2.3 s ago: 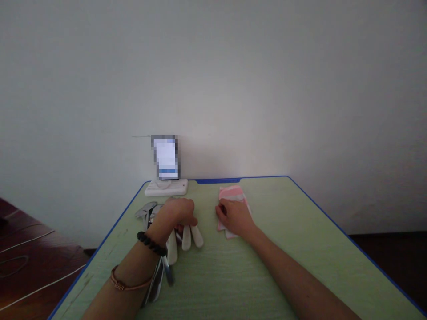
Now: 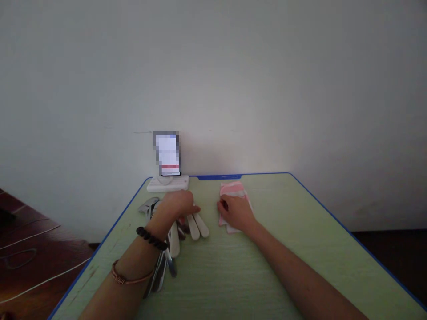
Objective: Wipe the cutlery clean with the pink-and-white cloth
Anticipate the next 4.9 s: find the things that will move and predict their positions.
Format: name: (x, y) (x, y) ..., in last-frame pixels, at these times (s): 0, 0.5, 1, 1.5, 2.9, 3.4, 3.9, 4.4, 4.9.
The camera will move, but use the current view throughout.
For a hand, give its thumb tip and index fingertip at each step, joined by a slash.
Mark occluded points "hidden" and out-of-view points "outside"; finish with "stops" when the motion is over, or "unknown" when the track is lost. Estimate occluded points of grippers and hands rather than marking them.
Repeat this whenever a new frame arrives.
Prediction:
small fork with white handle: (198, 220) (200, 225) (200, 213) (238, 236) (232, 209) (242, 211) (245, 216) (243, 229) (249, 226)
pink-and-white striped cloth: (235, 197) (235, 197) (235, 197) (235, 197) (239, 201) (254, 200) (247, 203) (240, 212) (239, 207)
right hand: (219, 202)/(223, 206) (219, 202)/(223, 207) (220, 202)/(222, 206) (252, 225)/(254, 210) (248, 196)/(243, 191) (267, 185)/(253, 190) (242, 198)/(236, 196) (245, 207)/(241, 200) (244, 201)/(238, 195)

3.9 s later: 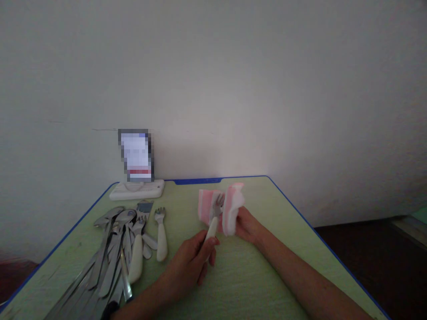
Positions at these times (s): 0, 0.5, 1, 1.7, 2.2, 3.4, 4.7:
small fork with white handle: (213, 225) (211, 241) (214, 236) (215, 229) (210, 219) (218, 217) (218, 217)
pink-and-white striped cloth: (223, 207) (214, 218) (214, 212) (223, 195) (217, 202) (224, 196) (216, 202)
left hand: (216, 236)/(216, 253) (218, 241)/(214, 264) (220, 240)/(216, 259) (215, 240)/(216, 250) (209, 232)/(211, 238) (220, 246)/(219, 270) (215, 242)/(217, 230)
right hand: (217, 203)/(212, 200) (218, 213)/(214, 205) (218, 207)/(212, 200) (237, 189)/(228, 187) (229, 206)/(222, 201) (225, 198)/(223, 194) (225, 195)/(216, 198)

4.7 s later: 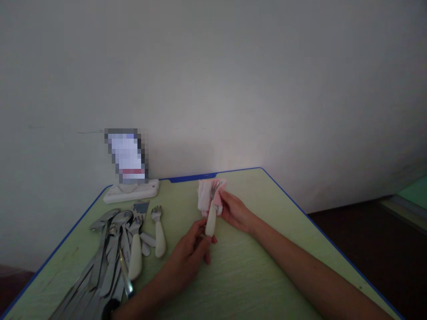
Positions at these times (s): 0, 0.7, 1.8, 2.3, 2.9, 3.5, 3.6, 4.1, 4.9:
small fork with white handle: (213, 210) (207, 215) (212, 218) (213, 221) (210, 219) (207, 215) (208, 215) (209, 221) (213, 223)
pink-and-white striped cloth: (211, 196) (209, 197) (209, 205) (210, 201) (210, 198) (207, 199) (207, 198) (205, 206) (207, 205)
left hand: (211, 233)/(213, 222) (208, 232)/(211, 225) (216, 244)/(219, 234) (218, 251)/(222, 236) (218, 251)/(221, 233) (215, 245)/(220, 239) (215, 245)/(221, 243) (216, 254)/(223, 253) (216, 256)/(225, 250)
right hand: (218, 189)/(210, 192) (216, 195)/(211, 191) (210, 203)/(206, 203) (210, 205)/(208, 196) (218, 188)/(210, 188) (216, 199)/(209, 191) (217, 196)/(208, 195) (214, 205)/(208, 198) (214, 202)/(210, 196)

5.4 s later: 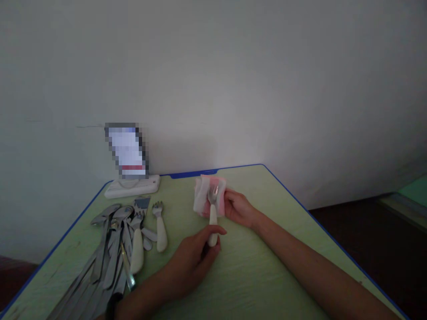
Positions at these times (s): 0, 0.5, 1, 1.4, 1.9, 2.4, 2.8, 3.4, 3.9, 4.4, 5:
small fork with white handle: (213, 213) (217, 218) (217, 219) (217, 220) (214, 218) (204, 204) (201, 202) (204, 195) (199, 192) stops
pink-and-white striped cloth: (209, 196) (213, 200) (213, 199) (213, 199) (213, 199) (205, 193) (204, 189) (205, 184) (201, 184) stops
left hand: (218, 245)/(225, 234) (219, 251)/(228, 243) (220, 253)/(227, 246) (220, 253)/(227, 248) (216, 249)/(223, 235) (204, 212)/(206, 214) (199, 205)/(196, 203) (202, 198)/(198, 200) (198, 196)/(196, 195) (192, 195)/(193, 195) (190, 196)/(192, 193)
right hand: (219, 196)/(214, 190) (217, 202)/(211, 195) (214, 198)/(209, 194) (219, 182)/(205, 190) (216, 190)/(211, 193) (212, 185)/(209, 192) (210, 181)/(206, 184) (215, 178)/(207, 176) (212, 180)/(206, 178) (210, 180)/(204, 177) (215, 176)/(202, 174)

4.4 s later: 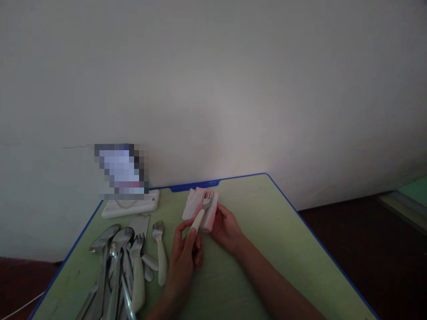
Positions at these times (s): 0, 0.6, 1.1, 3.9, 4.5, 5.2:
small fork with white handle: (199, 218) (199, 219) (199, 221) (205, 221) (207, 228) (204, 228)
pink-and-white striped cloth: (201, 209) (202, 208) (201, 210) (201, 212) (199, 218) (197, 220)
left hand: (194, 226)/(195, 221) (191, 229)/(194, 219) (193, 229)/(193, 220) (206, 231)/(204, 225) (207, 243)/(205, 230) (208, 246)/(206, 229)
right hand: (213, 202)/(206, 200) (218, 198)/(204, 198) (215, 198)/(202, 195) (213, 199)/(198, 201) (213, 206)/(204, 209) (205, 215)/(201, 212)

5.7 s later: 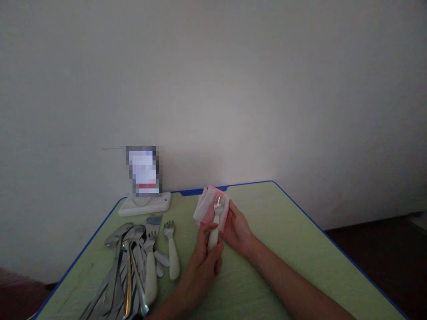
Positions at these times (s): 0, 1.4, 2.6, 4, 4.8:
small fork with white handle: (216, 222) (215, 227) (214, 227) (214, 223) (213, 234)
pink-and-white striped cloth: (211, 207) (211, 210) (209, 210) (209, 209) (207, 217)
right hand: (224, 198)/(213, 196) (213, 209)/(212, 207) (213, 211)/(209, 208) (220, 204)/(214, 205) (214, 210)/(209, 208)

